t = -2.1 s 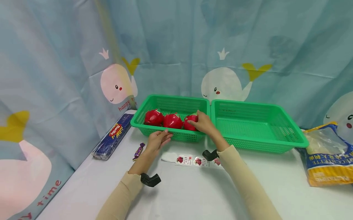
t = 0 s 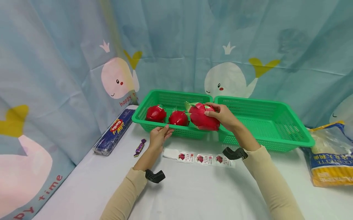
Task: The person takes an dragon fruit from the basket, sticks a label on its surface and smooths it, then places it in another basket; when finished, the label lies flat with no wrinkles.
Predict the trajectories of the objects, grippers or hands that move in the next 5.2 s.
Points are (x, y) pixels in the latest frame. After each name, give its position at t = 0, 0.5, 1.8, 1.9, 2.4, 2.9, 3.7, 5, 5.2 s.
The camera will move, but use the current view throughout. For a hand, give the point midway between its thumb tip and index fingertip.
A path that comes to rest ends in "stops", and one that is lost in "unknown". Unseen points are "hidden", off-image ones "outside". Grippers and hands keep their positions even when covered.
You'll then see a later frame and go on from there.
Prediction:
red dragon fruit: (204, 117) (213, 153) (210, 189) stops
white label backing strip: (198, 158) (198, 158) (198, 158) (198, 158) (198, 158) (199, 156) (209, 157) (207, 159) (207, 159)
dragon fruit label sticker: (185, 157) (185, 157) (185, 157) (185, 157) (185, 157) (187, 155) (201, 154) (216, 151) (216, 148)
dragon fruit label sticker: (204, 159) (204, 159) (204, 159) (204, 159) (204, 159) (203, 158) hidden (213, 160) (213, 160)
left hand: (165, 126) (165, 126) (165, 125) (166, 125) (181, 142) (183, 149) (194, 147) (209, 145) (209, 147)
right hand: (202, 108) (210, 145) (209, 175) (209, 170) (200, 153) (201, 158) (196, 149) (211, 144) (217, 149)

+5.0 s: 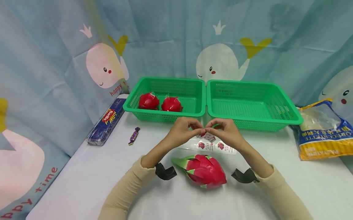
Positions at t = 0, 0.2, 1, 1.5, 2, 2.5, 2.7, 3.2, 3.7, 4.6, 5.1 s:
red dragon fruit: (204, 171) (204, 171) (204, 171) (206, 169) (206, 171) (206, 170) (206, 171) (206, 171) (202, 169) (215, 135) (261, 96)
dragon fruit label sticker: (207, 136) (207, 133) (216, 171) (215, 171) (215, 172) (214, 172) (214, 172) (213, 173) (211, 170) (228, 139) (268, 95)
left hand: (201, 131) (201, 133) (203, 172) (207, 170) (209, 176) (208, 176) (207, 176) (202, 174) (164, 120) (156, 114) (156, 114)
right hand: (204, 130) (209, 134) (217, 164) (217, 161) (222, 174) (218, 174) (221, 171) (218, 164) (197, 167) (214, 133) (261, 87)

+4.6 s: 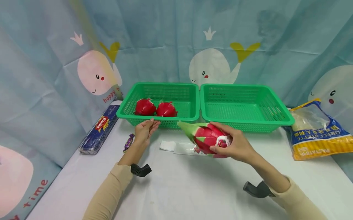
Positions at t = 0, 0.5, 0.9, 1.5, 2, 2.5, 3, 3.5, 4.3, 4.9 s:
red dragon fruit: (210, 139) (253, 98) (262, 110) (259, 112) stops
red dragon fruit: (166, 110) (166, 110) (166, 110) (166, 110) (166, 110) (166, 110) (166, 110) (164, 111) (172, 108) (189, 131)
dragon fruit label sticker: (223, 142) (260, 98) (265, 105) (261, 108) (258, 112) (261, 113) stops
right hand: (208, 136) (253, 90) (261, 101) (259, 104) (255, 102) (206, 94) (164, 99) (160, 107) (169, 98) (188, 119)

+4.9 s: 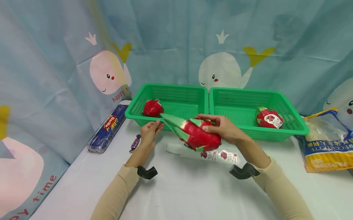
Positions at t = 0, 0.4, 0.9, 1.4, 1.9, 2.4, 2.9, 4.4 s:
red dragon fruit: (197, 134) (199, 179) (199, 183) stops
white label backing strip: (202, 153) (202, 153) (202, 153) (201, 152) (198, 149) (195, 148) (195, 152) (189, 153)
dragon fruit label sticker: (208, 155) (208, 155) (208, 155) (205, 153) (202, 150) (200, 148) (204, 145) (207, 158)
left hand: (156, 121) (155, 121) (168, 129) (184, 142) (189, 142) (184, 141) (180, 145) (200, 154)
right hand: (197, 122) (194, 168) (193, 177) (203, 151) (197, 153) (193, 145) (199, 138) (209, 156)

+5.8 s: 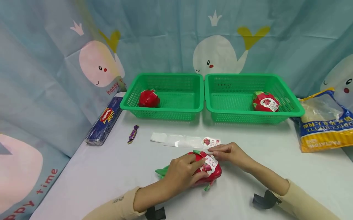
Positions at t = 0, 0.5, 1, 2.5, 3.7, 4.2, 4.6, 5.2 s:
red dragon fruit: (200, 169) (199, 169) (200, 168) (196, 169) (246, 100) (243, 104) stops
dragon fruit label sticker: (209, 165) (208, 165) (207, 166) (204, 164) (248, 97) (245, 104) (245, 103) (247, 106)
left hand: (204, 169) (202, 169) (202, 170) (151, 112) (150, 112) (150, 112) (150, 112) (147, 112)
right hand: (208, 155) (205, 153) (207, 161) (187, 165) (246, 88) (242, 96) (243, 92) (180, 84)

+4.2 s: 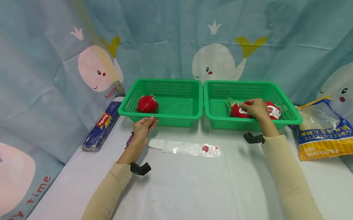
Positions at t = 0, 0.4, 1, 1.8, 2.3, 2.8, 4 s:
right hand: (241, 102) (242, 98) (180, 90) (144, 100) (145, 101) (157, 97) unknown

